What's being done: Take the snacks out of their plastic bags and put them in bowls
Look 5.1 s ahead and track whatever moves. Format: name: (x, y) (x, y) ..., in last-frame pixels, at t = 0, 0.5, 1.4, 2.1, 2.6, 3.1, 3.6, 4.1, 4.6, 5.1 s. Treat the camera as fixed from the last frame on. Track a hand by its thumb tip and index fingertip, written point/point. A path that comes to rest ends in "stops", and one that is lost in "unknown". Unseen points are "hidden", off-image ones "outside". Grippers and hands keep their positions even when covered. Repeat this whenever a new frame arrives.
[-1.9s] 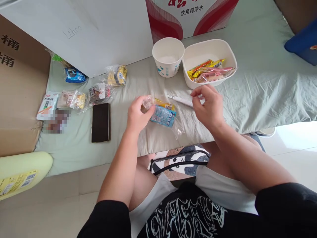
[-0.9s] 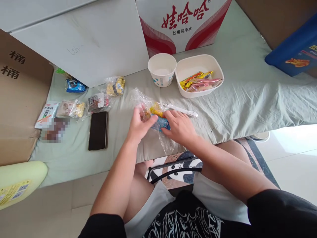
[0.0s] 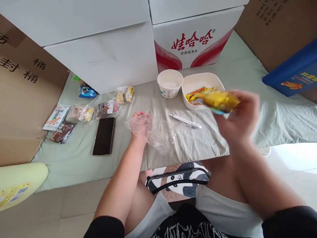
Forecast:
clear plastic wrap: (151, 131) (155, 129) (161, 133) (164, 135) (175, 126) (174, 124) (174, 124) (175, 121) (174, 126) (177, 132)
blue and yellow snack packets: (218, 102) (205, 92) (207, 91) stops
left hand: (148, 118)/(142, 114) (149, 117)/(144, 114) (153, 117)/(151, 116) (156, 114)/(149, 119) (153, 117)/(147, 114) (141, 113)/(146, 113) (145, 116)/(147, 118) (147, 115)/(147, 116) (135, 111)/(131, 116) (135, 119)/(131, 118)
right hand: (212, 111)/(221, 97) (215, 91)/(209, 87) (179, 118)/(180, 126) (177, 121)/(179, 131) (194, 112)/(191, 120) (193, 112)/(189, 120) (196, 112)/(192, 121) (200, 110)/(192, 116) (205, 118)/(201, 115) (205, 112)/(205, 112)

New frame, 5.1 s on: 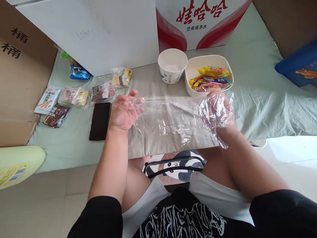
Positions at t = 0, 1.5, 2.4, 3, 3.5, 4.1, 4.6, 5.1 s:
clear plastic wrap: (177, 119) (170, 112) (167, 143) (170, 126) (169, 126) (164, 123) (160, 128) (168, 115)
left hand: (131, 102)/(127, 101) (137, 102)/(134, 96) (152, 109)/(156, 93) (165, 109)/(165, 105) (161, 100)/(158, 113) (166, 106)/(154, 107) (164, 114)/(156, 105) (155, 100)/(150, 96)
right hand: (210, 97)/(209, 100) (205, 104)/(204, 94) (169, 141)/(172, 137) (179, 111)/(180, 110) (175, 114)/(180, 120) (173, 126)/(166, 127) (171, 126)/(162, 130) (178, 112)/(179, 112)

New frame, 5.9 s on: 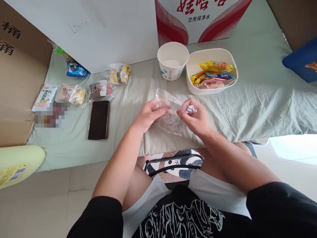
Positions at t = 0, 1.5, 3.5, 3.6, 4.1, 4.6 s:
clear plastic wrap: (172, 115) (169, 106) hidden hidden (170, 58) (170, 58)
clear plastic wrap: (118, 74) (118, 74) hidden hidden (119, 76) (125, 70)
yellow snack packets: (120, 75) (120, 75) hidden hidden (122, 75) (130, 62)
left hand: (168, 107)/(166, 103) (158, 106)/(156, 99) (183, 65)/(181, 64) (184, 64)/(180, 64) (124, 73)/(115, 63) (135, 71)/(126, 56)
right hand: (174, 111)/(184, 111) (180, 109)/(183, 102) (166, 112)/(162, 114) (167, 112)/(163, 114) (166, 116)/(164, 118) (166, 117)/(163, 116)

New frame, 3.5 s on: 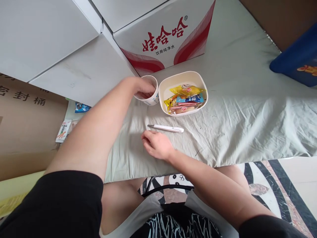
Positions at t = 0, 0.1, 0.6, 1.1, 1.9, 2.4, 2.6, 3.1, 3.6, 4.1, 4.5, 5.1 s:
white utility knife: (167, 128) (167, 128) (167, 128) (167, 128) (167, 128) (167, 128) (167, 128) (164, 128) (161, 129) (151, 137) (159, 130) (159, 135)
clear plastic wrap: hidden hidden (112, 107) (112, 105) (142, 135) (142, 140) (140, 141) (147, 140) (128, 122) (141, 127) (130, 122) (142, 140)
yellow snack packets: hidden hidden (114, 106) (115, 98) (144, 133) (141, 137) (140, 139) (144, 138) (127, 122) (140, 125) (130, 122) (145, 141)
left hand: (159, 92)/(159, 90) (157, 93)/(157, 92) (112, 108)/(106, 100) (117, 107)/(109, 96) (142, 137)/(138, 129) (139, 146)/(142, 134) (144, 153)/(140, 125) (144, 146)/(142, 126) (131, 132)/(123, 119) (144, 136)/(137, 123) (130, 132)/(123, 123) (138, 136)/(137, 136)
right hand: (144, 141)/(142, 142) (145, 140)/(143, 141) (147, 143)/(146, 144) (146, 144)/(144, 143) (145, 139)/(147, 141) (145, 140)/(145, 125) (144, 141)/(152, 136) (152, 136)/(159, 132) (167, 135)/(164, 128) (150, 140)/(153, 136) (161, 136)/(161, 131) (155, 147)/(149, 134)

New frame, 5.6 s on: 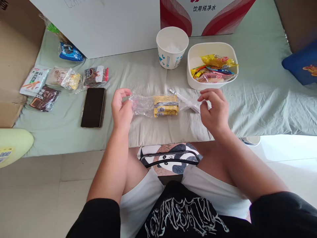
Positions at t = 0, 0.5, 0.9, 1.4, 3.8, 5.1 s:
clear plastic wrap: (158, 105) (157, 108) (162, 107) (159, 117) (150, 116) (154, 103)
yellow snack packets: (166, 106) (167, 108) (167, 104) (200, 60) stops
left hand: (132, 96)/(130, 92) (146, 106)/(147, 100) (144, 104)/(145, 103) (148, 116)/(150, 120) (150, 97)/(153, 105) (143, 95)/(142, 95)
right hand: (205, 104)/(198, 103) (186, 108)/(181, 102) (192, 108)/(188, 110) (184, 116)/(179, 117) (189, 96)/(190, 72) (188, 98)/(189, 91)

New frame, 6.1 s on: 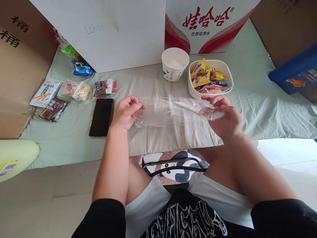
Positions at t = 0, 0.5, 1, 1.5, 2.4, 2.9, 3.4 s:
clear plastic wrap: (173, 112) (170, 117) (176, 147) (183, 115) (184, 110) (178, 118) (178, 128)
left hand: (143, 105)/(137, 105) (131, 101)/(130, 90) (159, 114)/(165, 99) (178, 118)/(170, 115) (182, 125)/(172, 113) (173, 114)/(165, 101) (159, 106)/(158, 114)
right hand: (216, 104)/(212, 107) (227, 124)/(218, 104) (171, 141)/(173, 138) (180, 108)/(188, 112) (190, 100)/(190, 111) (177, 111)/(186, 117) (194, 105)/(191, 112)

